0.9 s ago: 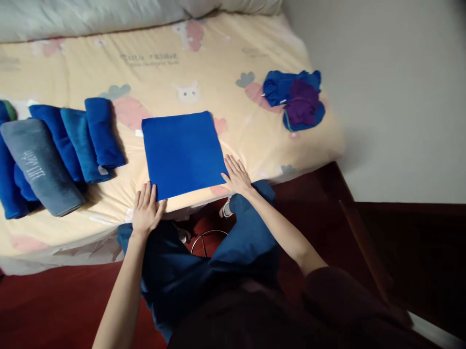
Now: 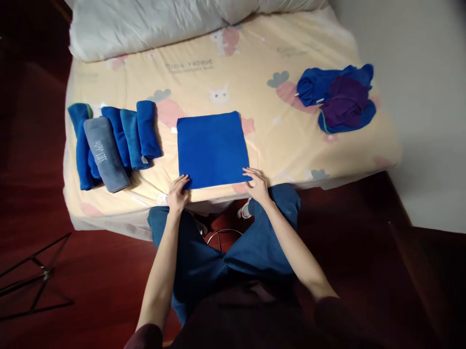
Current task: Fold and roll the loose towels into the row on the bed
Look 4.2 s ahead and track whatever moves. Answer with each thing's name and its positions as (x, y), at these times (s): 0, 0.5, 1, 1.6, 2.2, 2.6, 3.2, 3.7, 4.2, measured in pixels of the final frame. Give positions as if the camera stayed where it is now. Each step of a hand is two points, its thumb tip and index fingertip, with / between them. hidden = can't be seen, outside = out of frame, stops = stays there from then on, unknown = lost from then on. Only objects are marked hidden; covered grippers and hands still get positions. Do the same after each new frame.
blue square towel: (212, 149) (212, 149) (213, 160) stops
left hand: (185, 188)/(191, 179) (180, 189)/(186, 178) (183, 190)/(187, 185) (181, 187)/(182, 186) (181, 187)/(180, 183) (182, 188)/(180, 184) (183, 188)/(185, 183) stops
right hand: (247, 182)/(241, 173) (251, 180)/(241, 171) (252, 184)/(245, 177) (250, 173)/(249, 177) (251, 172)/(249, 174) (250, 171)/(250, 173) (250, 172)/(253, 172) (250, 175)/(244, 168) (251, 177)/(244, 167)

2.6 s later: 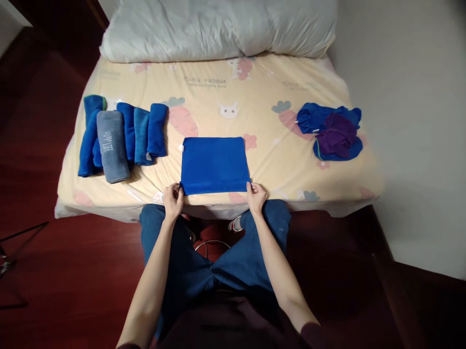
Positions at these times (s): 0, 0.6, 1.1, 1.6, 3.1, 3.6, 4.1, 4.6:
left hand: (182, 188)/(180, 184) (183, 189)/(185, 184) (188, 194)/(189, 183) (181, 190)/(187, 182) (179, 185)/(177, 183) (179, 184)/(176, 186) (181, 189)/(183, 186) (187, 194)/(186, 179)
right hand: (249, 182)/(248, 185) (249, 184)/(251, 184) (248, 186)/(244, 179) (249, 188)/(244, 178) (249, 182)/(251, 182) (249, 180)/(252, 183) (249, 181)/(252, 183) (242, 191)/(240, 178)

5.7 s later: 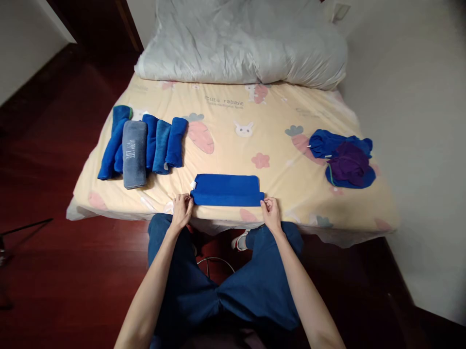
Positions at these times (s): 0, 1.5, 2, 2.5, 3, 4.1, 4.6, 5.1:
left hand: (192, 199)/(191, 198) (194, 196)/(194, 195) (197, 200)/(204, 188) (195, 197)/(199, 188) (193, 193)/(191, 187) (205, 194)/(201, 182) (209, 212)/(209, 211) (214, 184)/(211, 189)
right hand: (262, 201)/(264, 201) (263, 198)/(263, 198) (259, 204)/(254, 192) (263, 202)/(257, 193) (261, 198)/(260, 195) (236, 199)/(235, 187) (252, 196)/(249, 184) (248, 203)/(243, 189)

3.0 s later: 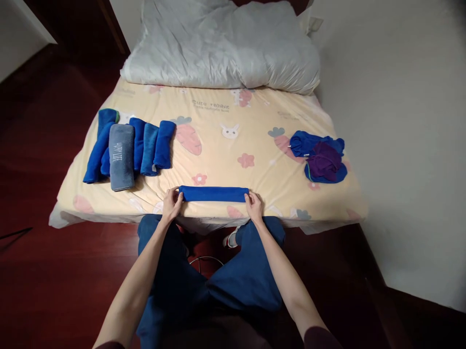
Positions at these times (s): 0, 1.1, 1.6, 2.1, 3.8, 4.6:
blue square towel: (214, 194) (213, 194) (216, 194) (215, 192) (155, 153) (144, 157)
left hand: (182, 194)/(180, 188) (193, 194)/(189, 183) (197, 210)/(197, 210) (201, 184)/(198, 189) (136, 153)/(123, 137) (225, 195)/(231, 192)
right hand: (246, 196)/(246, 193) (223, 198)/(222, 186) (238, 194)/(235, 183) (235, 201)/(229, 188) (137, 180)/(150, 155) (257, 186)/(255, 182)

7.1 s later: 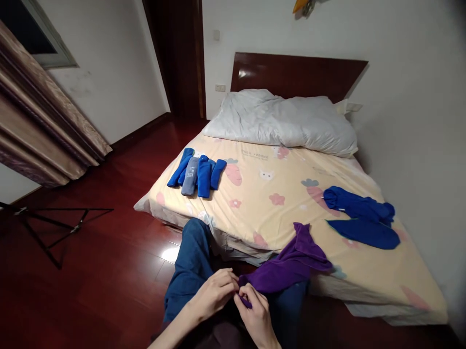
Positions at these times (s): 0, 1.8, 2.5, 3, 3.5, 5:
purple towel: (288, 267) (186, 295) (255, 223) (257, 217) (279, 254) (273, 208)
right hand: (237, 290)/(239, 301) (272, 319)/(268, 328) (453, 234)/(443, 230) outside/(463, 298) outside (353, 261)/(349, 260)

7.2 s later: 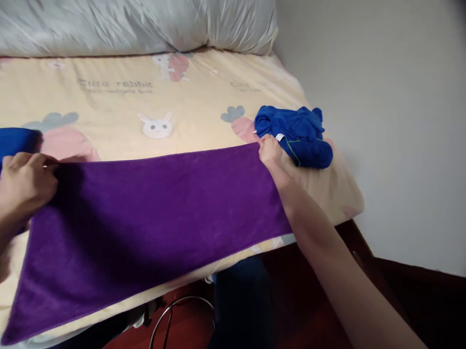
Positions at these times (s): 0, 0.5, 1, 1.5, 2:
purple towel: (160, 223) (162, 223) (166, 220) (187, 215) (160, 221)
left hand: (59, 166)/(58, 163) (98, 189)/(88, 172) (73, 190)/(51, 174) (76, 293)/(70, 262) (80, 188)/(69, 171)
right hand: (261, 141)/(259, 143) (236, 161)/(235, 148) (252, 170)/(257, 156) (269, 210)/(270, 190) (256, 154)/(258, 143)

